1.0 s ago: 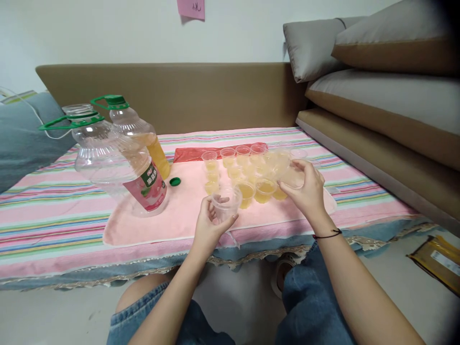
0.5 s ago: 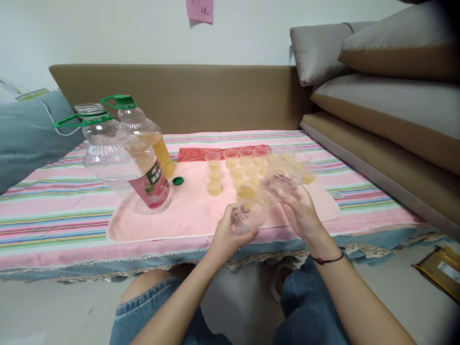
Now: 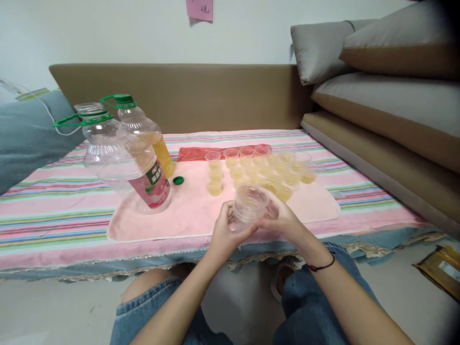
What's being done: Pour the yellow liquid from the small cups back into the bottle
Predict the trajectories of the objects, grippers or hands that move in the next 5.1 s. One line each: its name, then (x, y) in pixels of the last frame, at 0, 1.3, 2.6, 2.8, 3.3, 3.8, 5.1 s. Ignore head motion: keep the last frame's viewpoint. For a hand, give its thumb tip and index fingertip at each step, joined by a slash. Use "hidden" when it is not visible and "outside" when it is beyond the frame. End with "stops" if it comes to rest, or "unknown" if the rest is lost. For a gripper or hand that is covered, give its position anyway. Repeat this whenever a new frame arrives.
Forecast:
stack of clear plastic cups: (244, 211) (225, 199) (217, 198) (217, 199) (216, 198) (218, 191) hidden
small clear plastic cup: (284, 191) (285, 189) (289, 180) (289, 179) (290, 178) (306, 171) (341, 155)
left hand: (259, 224)/(244, 207) (238, 211)/(222, 197) (232, 208)/(215, 195) (232, 207)/(215, 195) (231, 208)/(215, 195) (232, 200)/(216, 190) unknown
right hand: (255, 222)/(250, 189) (279, 194)/(284, 181) (285, 188)/(288, 165) (285, 187)/(287, 165) (284, 185)/(289, 163) (294, 175)/(310, 160) (325, 156)/(344, 153)

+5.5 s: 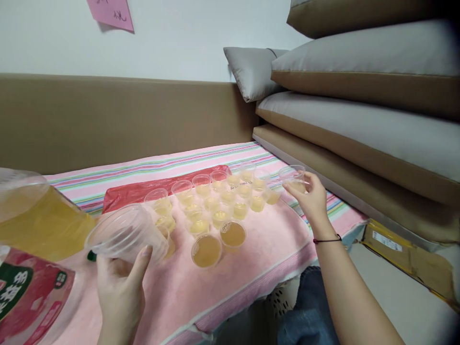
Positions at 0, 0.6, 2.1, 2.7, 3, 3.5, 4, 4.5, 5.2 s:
stack of clear plastic cups: (128, 236) (124, 238) (105, 238) (138, 235) (155, 237) (156, 236) (166, 237) (186, 246) (184, 245)
small clear plastic cup: (295, 179) (258, 191) (232, 199) (236, 196) (240, 194) (235, 195) (236, 190) (199, 215) (182, 242)
left hand: (153, 238)/(135, 229) (143, 239)/(126, 226) (125, 238)/(110, 225) (159, 247)/(140, 232) (173, 251)/(154, 232) (175, 252)/(155, 231) (181, 254)/(164, 235) (196, 265)/(181, 238) (195, 264)/(178, 238)
right hand: (282, 185)/(297, 173) (247, 198)/(257, 179) (237, 202)/(219, 196) (235, 204)/(234, 186) (236, 204)/(237, 185) (237, 202)/(220, 201) (231, 201)/(237, 181) (189, 244)/(194, 201) (186, 257)/(193, 199)

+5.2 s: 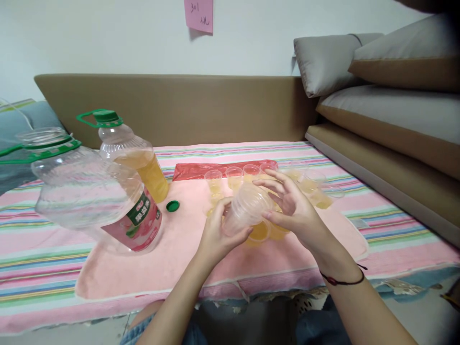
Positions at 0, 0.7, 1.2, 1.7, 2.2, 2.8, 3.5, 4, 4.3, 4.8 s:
stack of clear plastic cups: (244, 210) (214, 190) (215, 189) (215, 190) (216, 190) (216, 191) (228, 198) stops
small clear plastic cup: (325, 198) (325, 198) (335, 193) (357, 178) (310, 188) (300, 188) (297, 188) (295, 187) (293, 188) (290, 189)
left hand: (252, 227)/(240, 203) (227, 204)/(212, 191) (228, 205)/(214, 191) (227, 205)/(214, 191) (228, 205)/(214, 191) (227, 206)/(214, 193) (235, 205)/(233, 196) stops
right hand: (259, 212)/(263, 173) (328, 200)/(342, 192) (325, 193)/(338, 187) (329, 184)/(345, 171) (287, 197)/(293, 179) (288, 193)/(291, 174) (290, 193)/(288, 174) (290, 193)/(285, 176) (290, 194)/(283, 178) (291, 193)/(275, 182)

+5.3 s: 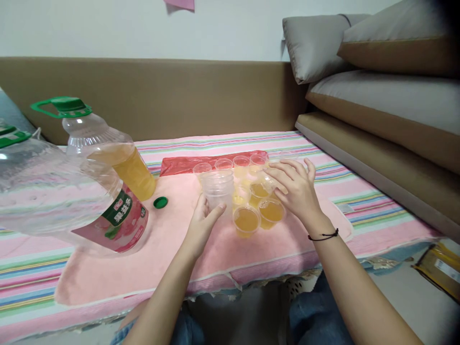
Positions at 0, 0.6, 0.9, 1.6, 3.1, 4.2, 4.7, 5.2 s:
stack of clear plastic cups: (218, 192) (199, 186) (218, 192) (236, 200) (167, 179) (169, 179) (169, 180) (179, 178)
small clear plastic cup: (275, 179) (275, 179) (279, 170) (252, 188) hidden hidden hidden hidden
small clear plastic cup: hidden hidden hidden hidden (310, 174) (256, 184) (252, 181) (249, 182)
left hand: (225, 201)/(222, 188) (211, 197)/(201, 185) (229, 208)/(215, 191) (239, 219)/(229, 195) (184, 187)/(170, 175) (183, 189)/(170, 176) (184, 188)/(173, 175) (192, 192)/(181, 182)
right hand: (279, 183)/(264, 173) (279, 183)/(266, 173) (272, 181)/(283, 158) (253, 220)/(257, 156) (301, 176)/(312, 162) (256, 190)/(249, 171) (257, 188)/(240, 173) (257, 184)/(235, 180)

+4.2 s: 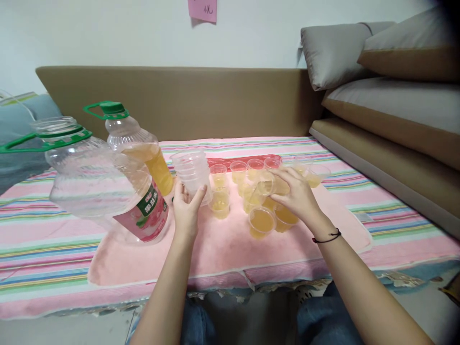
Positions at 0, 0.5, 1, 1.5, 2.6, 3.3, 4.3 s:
stack of clear plastic cups: (193, 175) (193, 176) (202, 175) (227, 184) (254, 198) (260, 206) (189, 174)
small clear plastic cup: (272, 185) (269, 182) (266, 183) (275, 179) (273, 183) (278, 196) hidden
left hand: (206, 185)/(193, 173) (207, 184)/(195, 172) (214, 188)/(203, 179) (237, 200)/(222, 186) (255, 218)/(246, 197) (258, 228)/(251, 202) (210, 186)/(196, 177)
right hand: (272, 191)/(266, 172) (273, 189)/(258, 174) (274, 186)/(253, 180) (269, 187)/(274, 172) (277, 186)/(278, 152) (289, 215)/(276, 176) (308, 195)/(310, 186)

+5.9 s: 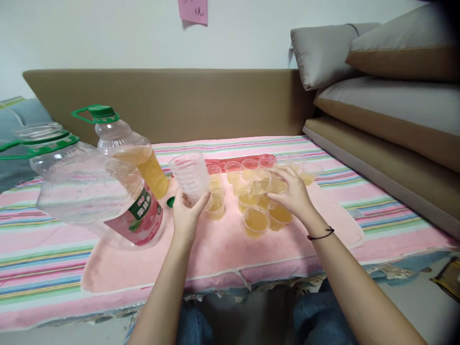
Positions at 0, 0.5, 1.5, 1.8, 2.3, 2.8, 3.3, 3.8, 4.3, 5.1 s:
stack of clear plastic cups: (190, 177) (190, 176) (195, 176) (215, 182) (241, 197) (219, 184) (202, 177) (199, 176) (189, 175) (197, 176)
small clear plastic cup: (268, 183) (266, 183) (272, 176) (275, 171) (280, 168) (283, 170) (265, 185) (278, 175) (287, 181) (289, 177)
left hand: (211, 191)/(198, 180) (210, 190)/(197, 179) (213, 192)/(200, 181) (229, 202)/(216, 188) (241, 217)/(234, 195) (231, 204)/(220, 187) (219, 196)/(207, 182) (217, 196)/(205, 180) (208, 192)/(196, 177) (215, 195)/(203, 180)
right hand: (268, 191)/(265, 171) (267, 192)/(261, 172) (261, 186)/(272, 164) (267, 180)/(279, 166) (274, 181)/(288, 150) (275, 180)/(287, 161) (268, 191)/(262, 176) (269, 184)/(280, 167) (288, 189)/(284, 172) (294, 179)/(283, 168)

